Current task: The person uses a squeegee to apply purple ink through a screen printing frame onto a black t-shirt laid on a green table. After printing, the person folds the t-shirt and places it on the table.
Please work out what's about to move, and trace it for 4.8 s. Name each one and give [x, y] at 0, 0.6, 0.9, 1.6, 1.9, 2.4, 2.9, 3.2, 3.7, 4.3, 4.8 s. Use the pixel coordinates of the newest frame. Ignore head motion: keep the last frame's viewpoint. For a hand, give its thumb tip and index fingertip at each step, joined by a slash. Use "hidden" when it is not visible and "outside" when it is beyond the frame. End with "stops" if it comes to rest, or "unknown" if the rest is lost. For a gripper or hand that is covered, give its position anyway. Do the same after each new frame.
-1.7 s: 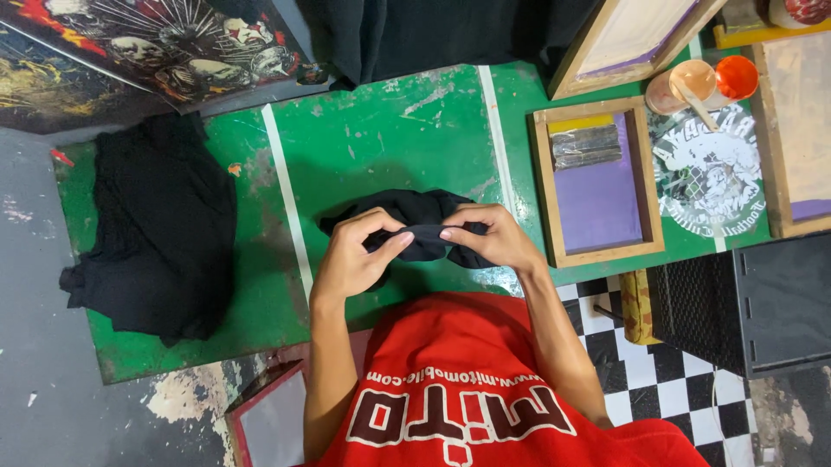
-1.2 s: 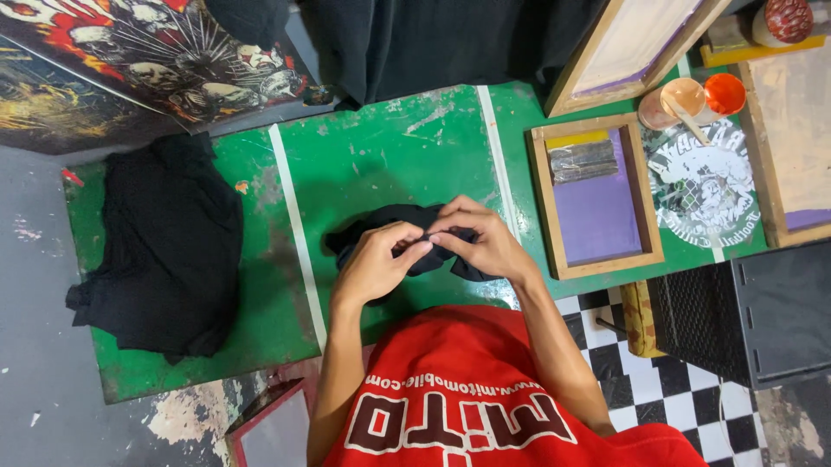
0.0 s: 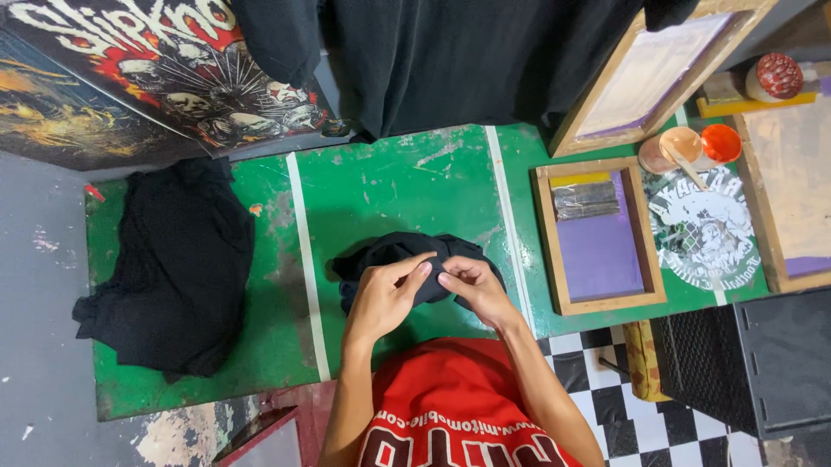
black t-shirt with white lettering: [418, 262] [428, 278] [435, 279] [446, 295] [438, 293] [426, 280] [441, 280] [427, 270] [424, 266] [418, 268] [412, 256]
left hand: [425, 270]/[435, 258] [411, 281]/[421, 280] [443, 318]/[440, 301] [433, 288]/[437, 294] [413, 268]/[415, 272] [391, 260]/[388, 272] [401, 258]/[395, 273] [430, 269]/[426, 273] [420, 274]/[417, 277] [404, 296]/[395, 299] [408, 291]/[393, 300]
right hand: [436, 282]/[438, 279] [448, 300]/[455, 303] [445, 313]/[451, 315] [462, 297]/[461, 302] [459, 287]/[456, 291] [466, 280]/[463, 284] [467, 273]/[467, 280] [457, 269]/[458, 272] [459, 272]/[457, 274] [474, 254]/[472, 256] [416, 294]/[405, 272]

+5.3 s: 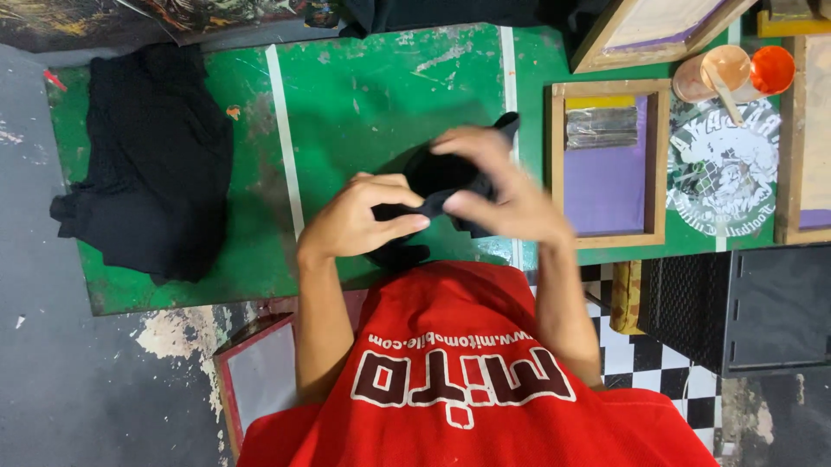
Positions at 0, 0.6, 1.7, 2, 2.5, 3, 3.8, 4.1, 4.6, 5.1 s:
black t-shirt with white lettering: [439, 188] [430, 189] [447, 203] [434, 212] [433, 201] [424, 207] [438, 209] [427, 198] [437, 185] [438, 132]
left hand: [421, 221]/[422, 219] [419, 209]/[418, 201] [395, 219]/[384, 227] [419, 214]/[399, 227] [410, 208]/[387, 226] [407, 217]/[406, 213] [432, 191]/[413, 147] [444, 205]/[449, 189] [417, 227]/[413, 222] [291, 154]/[306, 139]
right hand: [445, 205]/[439, 152] [433, 215]/[428, 182] [527, 161]/[526, 168] [451, 200]/[450, 206] [448, 214]/[443, 136] [440, 220]/[427, 188] [447, 177]/[431, 136] [460, 197]/[442, 183] [512, 201]/[505, 185] [660, 122]/[673, 119]

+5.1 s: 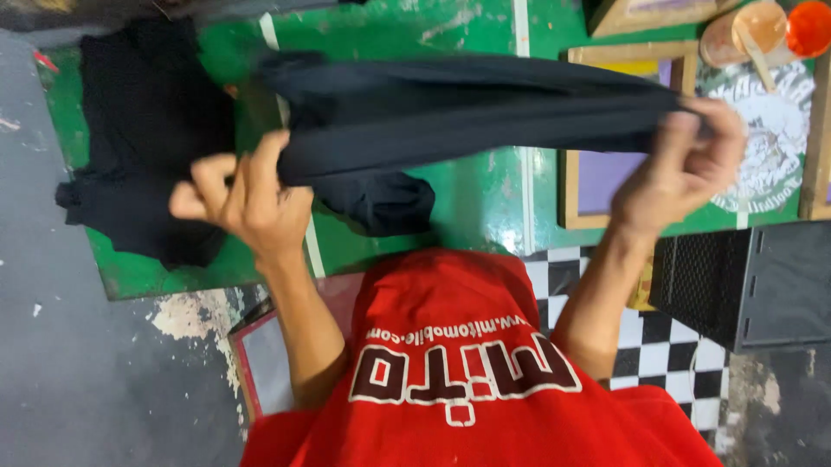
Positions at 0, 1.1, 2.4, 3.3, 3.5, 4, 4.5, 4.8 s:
black t-shirt with white lettering: [428, 123] [471, 192] [450, 145] [404, 147] [404, 144] [397, 148] stops
left hand: [274, 149]/[289, 134] [380, 177]/[384, 159] [351, 178]/[357, 157] [474, 192]/[470, 182] [461, 190]/[468, 184] [454, 194]/[461, 192] [450, 200]/[455, 202] [453, 208]/[450, 208]
right hand: [672, 109]/[687, 106] [649, 220]/[650, 216] [659, 145]/[672, 144] [482, 191]/[486, 168] [486, 192]/[484, 181] [472, 211]/[475, 181] [478, 207]/[475, 189] [475, 195]/[473, 195]

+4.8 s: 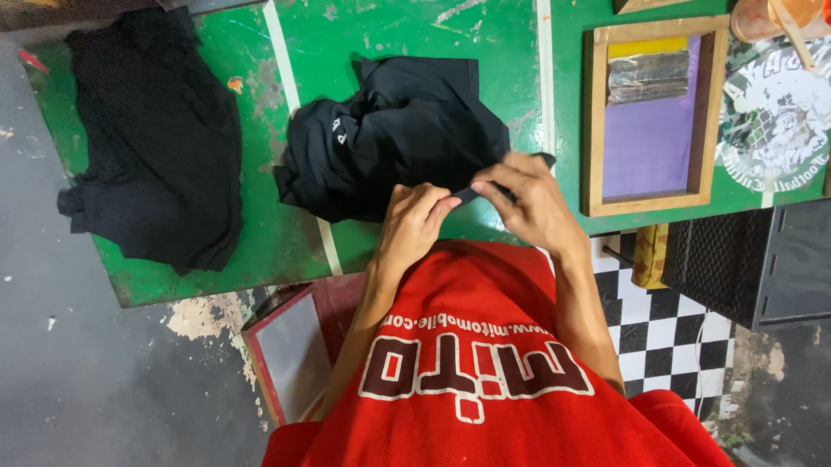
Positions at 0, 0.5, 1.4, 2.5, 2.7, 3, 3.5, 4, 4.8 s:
black t-shirt with white lettering: [396, 137] [402, 137] [415, 134] [434, 132] [433, 135] [432, 136] [433, 130] [436, 132] [438, 135]
left hand: [455, 199]/[452, 199] [456, 207]/[443, 209] [441, 202]/[441, 201] [474, 216]/[468, 201] [459, 219]/[459, 200] [441, 202]/[440, 191] [445, 202]/[453, 172] [448, 210]/[447, 203] [432, 220]/[435, 219]
right hand: [478, 186]/[476, 185] [483, 193]/[477, 195] [451, 228]/[450, 203] [466, 200]/[455, 195] [501, 167]/[497, 157] [489, 187]/[497, 158] [463, 203]/[455, 193] [469, 219]/[460, 209] [464, 229]/[462, 213]

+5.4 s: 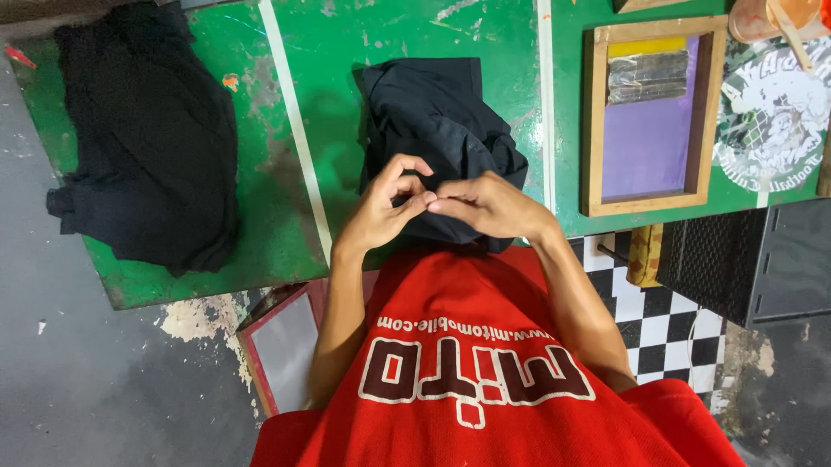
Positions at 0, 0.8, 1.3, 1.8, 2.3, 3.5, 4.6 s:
black t-shirt with white lettering: [439, 143] [436, 136] [443, 127] [445, 143] [447, 145] [433, 147] [456, 133]
left hand: [432, 202]/[432, 172] [412, 184]/[419, 176] [445, 217]/[457, 210] [436, 232]/[456, 218] [417, 195]/[426, 197] [407, 171]/[378, 138] [379, 199]/[399, 183]
right hand: [441, 212]/[447, 219] [513, 147]/[504, 136] [493, 176]/[526, 151] [473, 214]/[481, 180] [463, 235]/[475, 229] [481, 167]/[476, 153] [511, 175]/[514, 164]

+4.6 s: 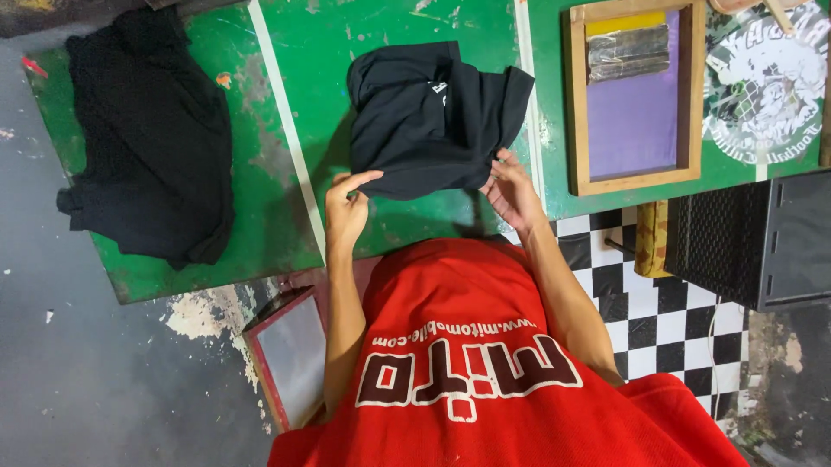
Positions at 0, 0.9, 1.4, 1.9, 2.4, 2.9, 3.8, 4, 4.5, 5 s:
black t-shirt with white lettering: [435, 123] [429, 133] [431, 130] [426, 129] [424, 136] [429, 139] [436, 223] [439, 231] [417, 250] [415, 290]
left hand: [364, 194]/[382, 176] [380, 183]/[384, 167] [409, 183]/[419, 163] [397, 181]/[391, 159] [356, 187]/[350, 164] [396, 197]/[369, 164] [403, 205]/[397, 199] [407, 218]/[402, 215] [396, 269]/[400, 264] [377, 352]/[374, 356]
right hand: [492, 161]/[494, 151] [430, 178]/[443, 180] [406, 173]/[426, 166] [443, 150]/[454, 145] [474, 159]/[478, 162] [475, 176]/[487, 164] [451, 204]/[462, 157] [443, 224]/[437, 183] [441, 263]/[443, 249] [453, 300]/[456, 293]

